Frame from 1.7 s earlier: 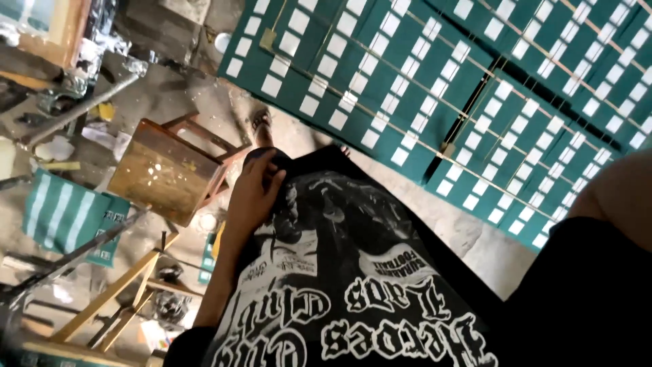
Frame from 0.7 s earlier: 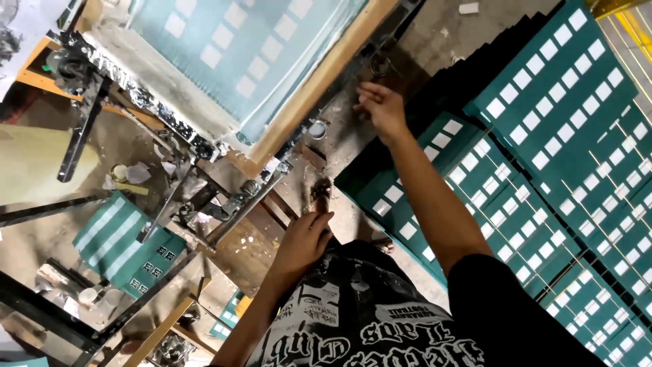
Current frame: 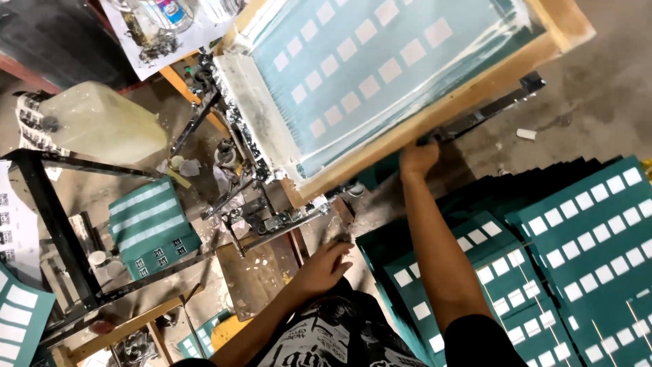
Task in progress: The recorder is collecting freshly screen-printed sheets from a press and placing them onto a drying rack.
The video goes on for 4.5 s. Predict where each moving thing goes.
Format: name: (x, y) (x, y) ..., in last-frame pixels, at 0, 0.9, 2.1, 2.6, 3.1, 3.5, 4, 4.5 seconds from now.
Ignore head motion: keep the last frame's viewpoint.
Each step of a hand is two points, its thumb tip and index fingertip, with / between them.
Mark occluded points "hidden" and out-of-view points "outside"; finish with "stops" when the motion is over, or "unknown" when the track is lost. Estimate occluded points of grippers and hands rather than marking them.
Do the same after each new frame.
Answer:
green sheet printed with white squares: (381, 169) outside (595, 366) stops
left hand: (350, 268)/(352, 248) (420, 281)/(430, 272) (286, 320)/(290, 303) (335, 352)/(336, 347) (303, 366)/(310, 352) (310, 363)/(311, 350) (331, 353)/(331, 343) (327, 333)/(326, 325)
right hand: (413, 134)/(424, 128) outside (592, 333)/(603, 355) (537, 362)/(524, 359) outside outside (460, 312)/(462, 318) (407, 313)/(412, 310)

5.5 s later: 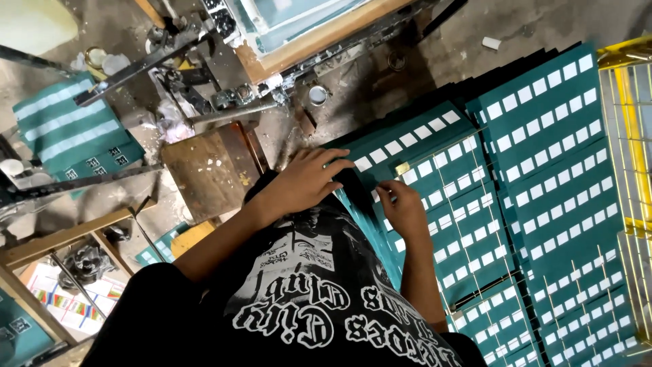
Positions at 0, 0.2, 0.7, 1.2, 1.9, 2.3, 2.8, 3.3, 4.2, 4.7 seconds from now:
green sheet printed with white squares: hidden hidden hidden hidden (477, 205) (521, 298) outside (648, 270) (620, 262) (620, 262)
left hand: (341, 187)/(351, 166) (339, 183)/(346, 161) (330, 173)/(329, 147) (332, 175)/(331, 152) (391, 167)/(402, 154) (471, 237)/(479, 226) (459, 219)/(461, 209) (357, 190)/(356, 179) (342, 195)/(342, 179) (372, 236)/(374, 204)
right hand: (379, 187)/(379, 183) (387, 148)/(386, 137) (407, 36)/(401, 31) (434, 29)/(429, 25) (494, 280)/(506, 274) outside/(459, 364) (531, 327)/(536, 323) (544, 316)/(559, 313) (590, 298)/(601, 306) (557, 227)/(555, 227)

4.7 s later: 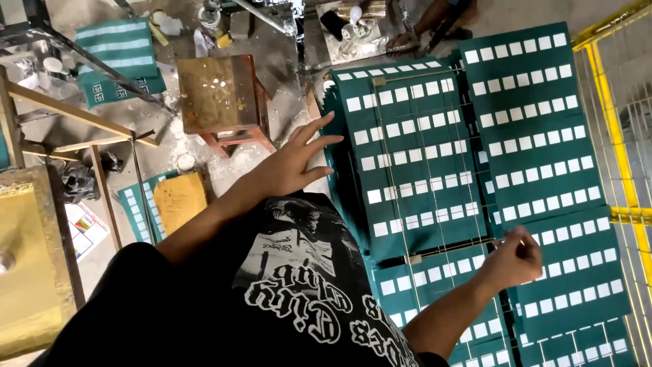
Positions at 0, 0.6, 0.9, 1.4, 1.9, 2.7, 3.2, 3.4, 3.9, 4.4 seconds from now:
green sheet printed with white squares: hidden hidden hidden hidden hidden (398, 280) (439, 350) outside (486, 336) (536, 328)
left hand: (330, 172)/(341, 140) (320, 157)/(336, 132) (303, 163)/(326, 146) (289, 148)/(308, 130) (300, 147)/(313, 132) (369, 226)/(377, 224) (442, 317)/(447, 304) (448, 317)/(452, 307) (352, 264)/(355, 254) (334, 273)/(343, 258)
right hand: (522, 229)/(520, 230) (441, 216)/(439, 214) (393, 164)/(390, 161) (387, 51)/(385, 48) unknown

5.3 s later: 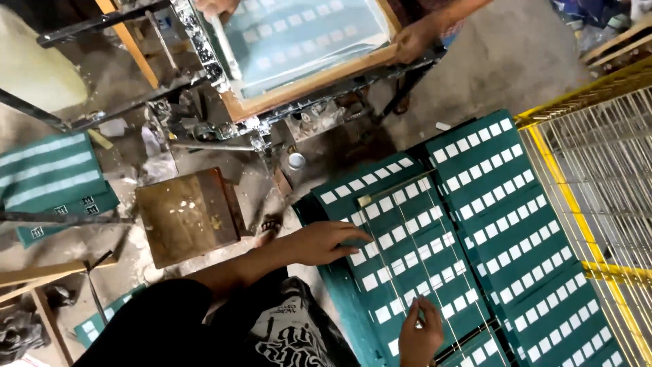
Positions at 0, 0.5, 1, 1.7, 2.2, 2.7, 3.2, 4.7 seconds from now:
green sheet printed with white squares: hidden hidden hidden hidden hidden (285, 97) (314, 202) (311, 214)
left hand: (357, 256)/(371, 244) (292, 239)/(309, 230) (233, 212)/(248, 200) (232, 201)/(248, 190) (232, 188)/(244, 175) (234, 194)/(249, 184) (237, 207)/(250, 206) (247, 265)/(271, 254)
right hand: (414, 304)/(416, 300) (353, 291)/(355, 288) (303, 252)/(305, 248) (292, 141)/(293, 135) (316, 96)/(313, 93) (316, 110)/(323, 112) (327, 256)/(326, 263) (330, 241)/(336, 245)

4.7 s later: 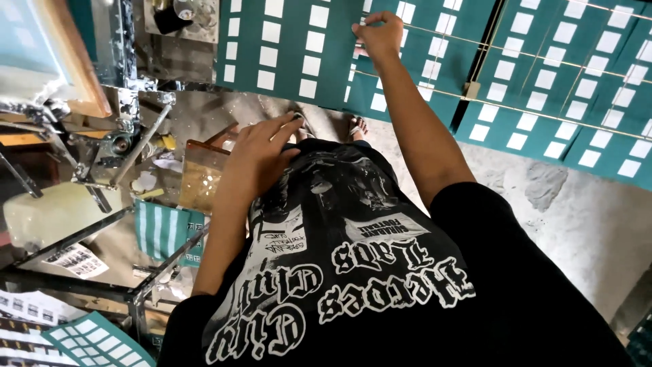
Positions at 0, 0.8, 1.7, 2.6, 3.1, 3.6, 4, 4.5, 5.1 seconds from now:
green sheet printed with white squares: (280, 36) outside stops
green sheet printed with white squares: hidden hidden hidden hidden hidden outside outside (400, 28) (412, 31)
left hand: (296, 155)/(299, 122) (252, 147)/(233, 101) (252, 122)/(233, 83) (226, 114)/(218, 88) (221, 114)/(209, 85) (211, 119)/(210, 96) (268, 108)/(268, 96) (340, 85)/(334, 83) (334, 77)/(336, 78)
right hand: (354, 29)/(365, 23) (379, 53)/(376, 45) (330, 41)/(330, 40) outside unknown

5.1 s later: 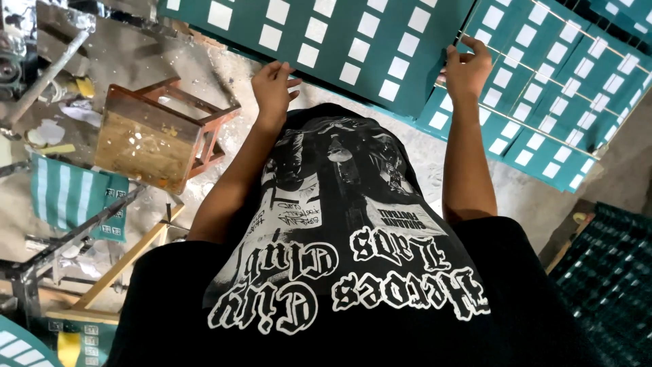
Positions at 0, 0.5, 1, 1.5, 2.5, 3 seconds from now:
green sheet printed with white squares: (365, 36) (373, 45) outside stops
left hand: (286, 64)/(288, 64) (291, 60)/(293, 64) (238, 96)/(246, 100) (218, 145)/(214, 128) outside outside
right hand: (451, 51)/(462, 39) (439, 112)/(427, 73) (415, 74)/(403, 49) (329, 50)/(329, 48) outside outside

